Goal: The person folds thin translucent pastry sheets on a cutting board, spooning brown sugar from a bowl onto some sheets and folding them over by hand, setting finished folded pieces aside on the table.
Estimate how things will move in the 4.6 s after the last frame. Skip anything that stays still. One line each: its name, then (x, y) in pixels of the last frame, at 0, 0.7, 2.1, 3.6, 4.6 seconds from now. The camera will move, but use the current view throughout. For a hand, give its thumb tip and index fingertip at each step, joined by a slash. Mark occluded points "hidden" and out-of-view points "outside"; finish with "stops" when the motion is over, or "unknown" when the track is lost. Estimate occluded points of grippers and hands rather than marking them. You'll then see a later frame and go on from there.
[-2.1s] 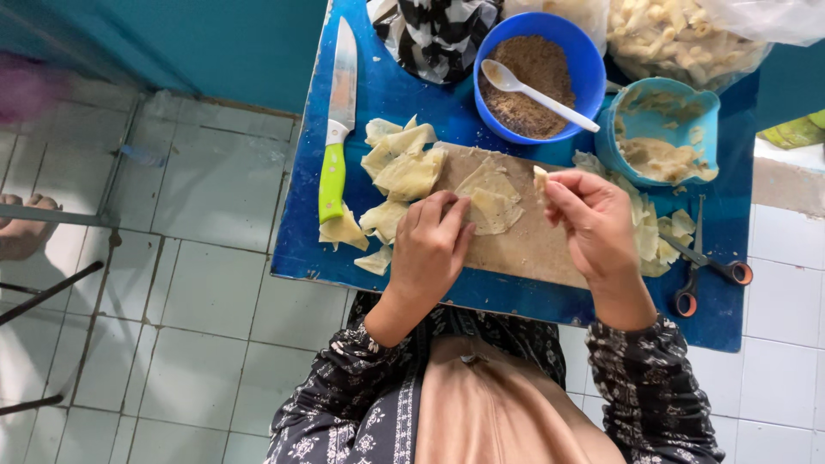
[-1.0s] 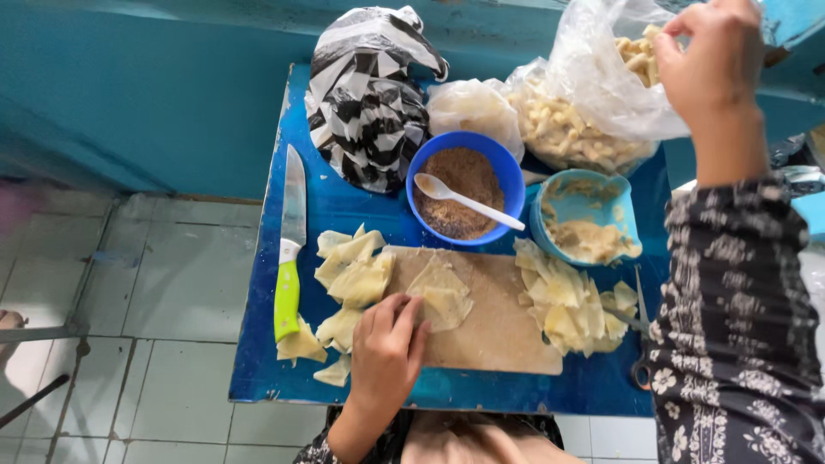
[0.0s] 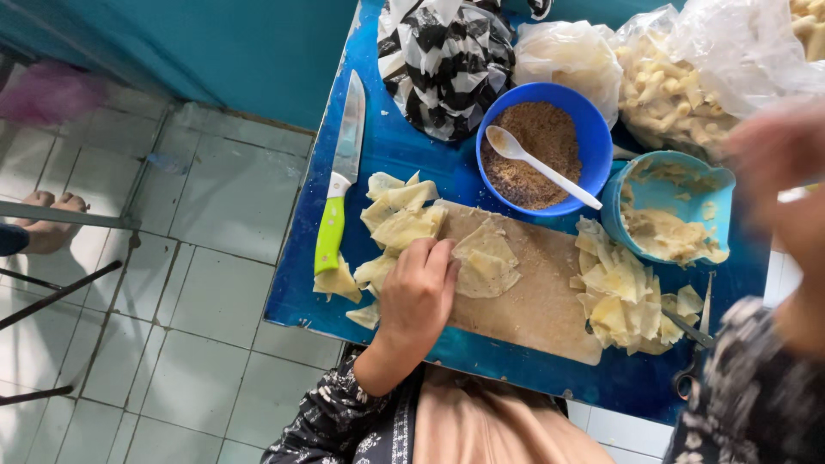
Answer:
white plastic spoon: (541, 166) (541, 166) (583, 155) (570, 181) (565, 161)
thin translucent pastry sheet: (486, 271) (500, 292) (523, 296) (524, 300) (515, 293)
left hand: (456, 265)/(450, 243) (477, 292)/(470, 289) (500, 298)/(505, 278) (504, 300)/(510, 277) (502, 311)/(511, 290)
right hand: (705, 177)/(706, 157) (528, 331)/(520, 307) (637, 145)/(613, 143) (612, 213)/(611, 191) (528, 308)/(533, 289)

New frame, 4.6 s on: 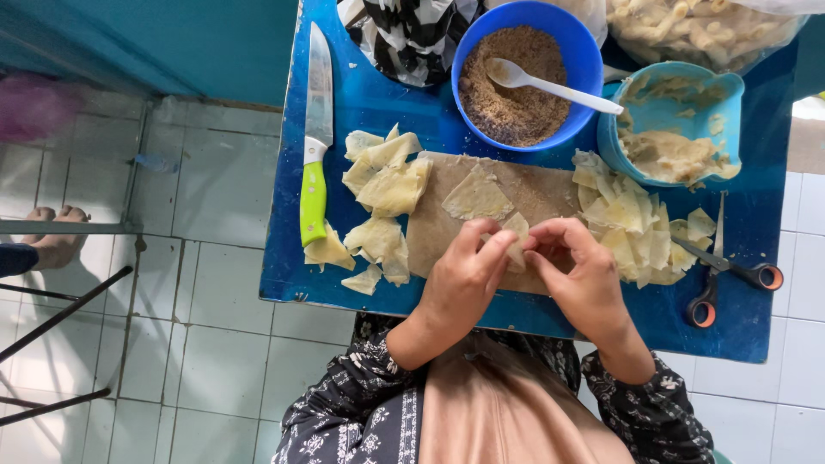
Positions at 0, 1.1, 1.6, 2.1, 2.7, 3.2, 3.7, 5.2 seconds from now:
thin translucent pastry sheet: (514, 240) (514, 235) (517, 225) (512, 240) (516, 240) (505, 225) hidden hidden
thin translucent pastry sheet: (477, 195) (477, 195) (477, 195) (477, 195) (477, 195) (477, 195) (477, 195) (508, 233)
left hand: (503, 260)/(509, 237) (504, 264)/(498, 252) (507, 239)/(494, 234) (505, 257)/(510, 239) (499, 257)/(506, 220) (456, 215)/(444, 191) (449, 201)/(435, 199) (489, 231)/(489, 199)
right hand: (531, 254)/(534, 234) (523, 255)/(526, 246) (525, 252)/(525, 238) (515, 260)/(517, 246) (524, 253)/(524, 229) (516, 233)/(516, 218) outside (550, 269)/(532, 239)

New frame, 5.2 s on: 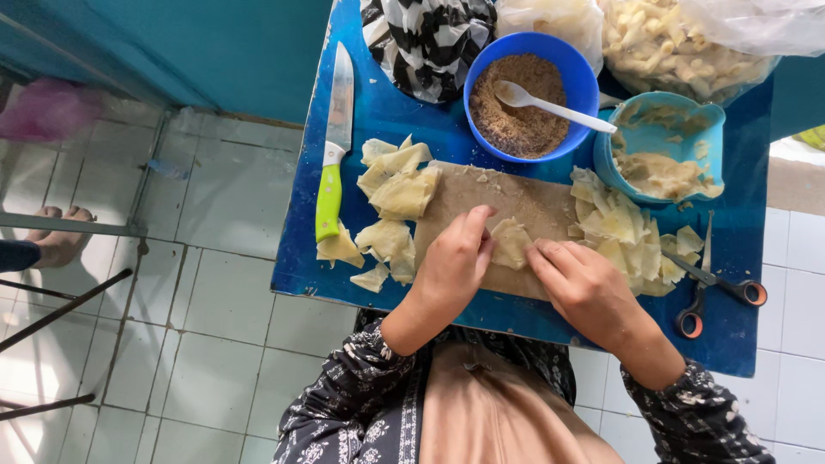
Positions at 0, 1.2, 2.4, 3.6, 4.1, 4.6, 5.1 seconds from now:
white plastic spoon: (553, 108) (553, 108) (553, 108) (558, 104) (562, 100) (611, 117) (569, 265)
left hand: (491, 242)/(492, 211) (493, 245)/(492, 225) (491, 247)/(491, 225) (497, 241)/(485, 239) (487, 247)/(491, 231) (487, 247)/(486, 227) (485, 244)/(487, 222)
right hand: (548, 280)/(531, 251) (663, 198)/(665, 176) (551, 254)/(524, 232) (597, 110)/(603, 109) (589, 79)/(569, 92) (664, 103)/(636, 110) (602, 273)/(586, 264)

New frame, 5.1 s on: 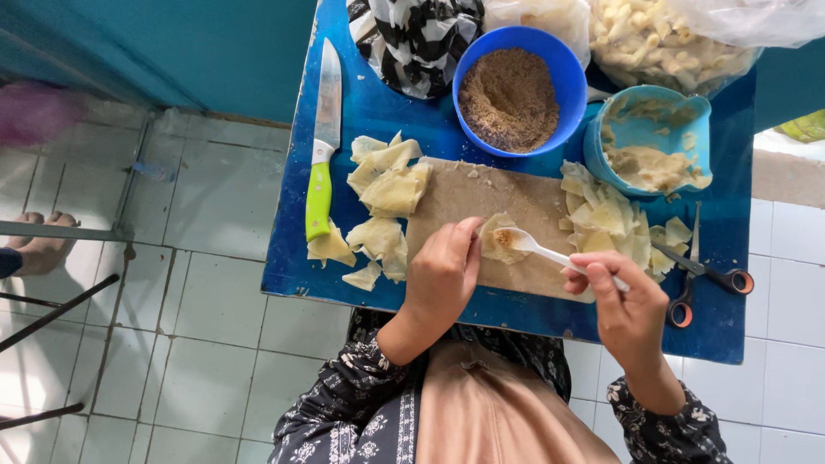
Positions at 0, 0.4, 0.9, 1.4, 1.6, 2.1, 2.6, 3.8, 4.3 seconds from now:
white plastic spoon: (561, 259) (565, 253) (537, 119) stops
thin translucent pastry sheet: (503, 238) (506, 240) (508, 241) (507, 242) (501, 241) (503, 235) (502, 232) (500, 226) (499, 219)
left hand: (476, 240)/(479, 218) (483, 242)/(479, 215) (490, 245)/(486, 237) (493, 251)/(488, 246) (494, 250)/(488, 243) (483, 259)/(495, 239) (491, 246)/(488, 242) (478, 241)/(482, 234) (484, 210)/(475, 202)
right hand: (593, 266)/(577, 257) (604, 257)/(586, 251) (565, 113)/(592, 82) (525, 251)/(531, 247) (525, 245)/(527, 233) (517, 264)/(510, 247) (510, 250)/(516, 247) (509, 244)/(511, 233) (510, 238)/(508, 219)

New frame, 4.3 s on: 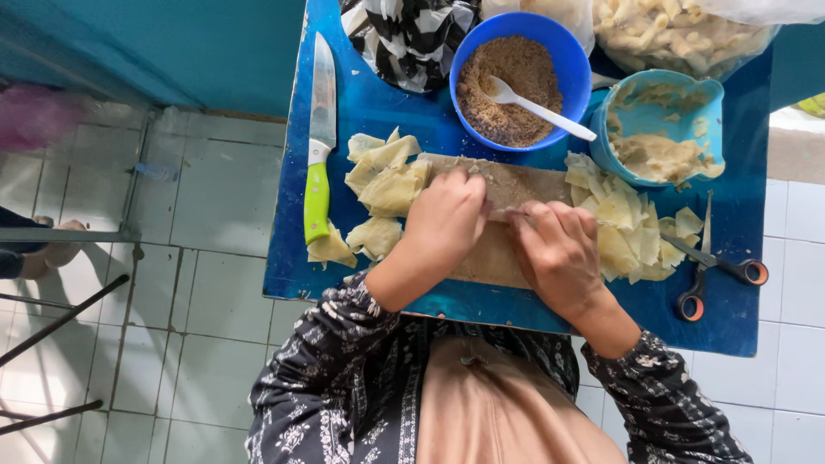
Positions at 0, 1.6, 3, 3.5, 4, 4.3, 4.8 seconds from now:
thin translucent pastry sheet: hidden hidden (539, 322) (514, 324) (517, 323) (498, 230) (464, 187)
left hand: (487, 203)/(477, 195) (440, 257)/(436, 221) (519, 322)/(502, 310) (495, 323)/(486, 314) (490, 314)/(488, 303) (470, 236)/(468, 230) (436, 191)/(429, 178)
right hand: (515, 232)/(512, 212) outside (534, 317)/(547, 304) (537, 333)/(544, 324) (540, 313)/(538, 294) (513, 230)/(522, 198) (492, 193)/(494, 187)

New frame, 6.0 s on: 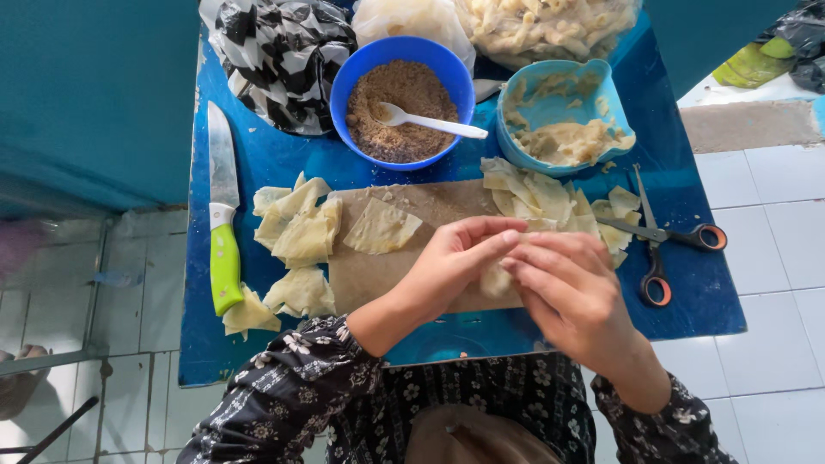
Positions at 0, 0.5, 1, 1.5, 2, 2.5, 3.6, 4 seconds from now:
thin translucent pastry sheet: (500, 275) (506, 259) (490, 236) (482, 258) (465, 276) (476, 250) (445, 248) (445, 248)
thin translucent pastry sheet: hidden hidden hidden hidden hidden hidden (525, 272) (475, 307)
left hand: (505, 236)/(523, 230) (501, 234)/(520, 222) (497, 235)/(504, 248) (471, 259)/(469, 243) (455, 283)/(463, 270) (465, 273)/(465, 250) (509, 280)/(507, 248) (464, 307)/(465, 299)
right hand: (534, 276)/(527, 264) (534, 265)/(532, 239) (512, 279)/(498, 262) (506, 261)/(503, 244) (506, 278)/(501, 250) (483, 273)/(485, 241) (566, 251)/(538, 263) (504, 315)/(498, 295)

